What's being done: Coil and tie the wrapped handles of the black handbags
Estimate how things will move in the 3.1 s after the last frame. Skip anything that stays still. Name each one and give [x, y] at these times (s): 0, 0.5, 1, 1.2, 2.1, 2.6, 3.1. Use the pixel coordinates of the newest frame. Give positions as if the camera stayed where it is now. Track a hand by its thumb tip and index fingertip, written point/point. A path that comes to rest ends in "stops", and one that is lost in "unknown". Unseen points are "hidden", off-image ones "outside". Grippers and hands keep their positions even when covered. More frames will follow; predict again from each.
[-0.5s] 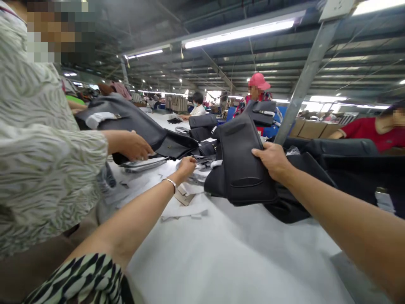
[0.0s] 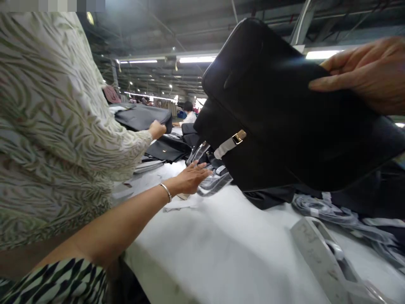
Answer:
black handbag with wrapped handles: [282, 114] hidden [232, 202] [242, 210] [248, 239] [258, 231] [246, 230]
left hand: [195, 185]/[213, 175] outside [223, 294]/[228, 284] [195, 285]/[203, 273] [211, 232]/[206, 229] [192, 224]/[208, 222] [205, 278]/[192, 262]
right hand: [310, 83]/[302, 84] [301, 129]/[296, 128] [238, 252]/[232, 245] outside [239, 298]/outside outside outside

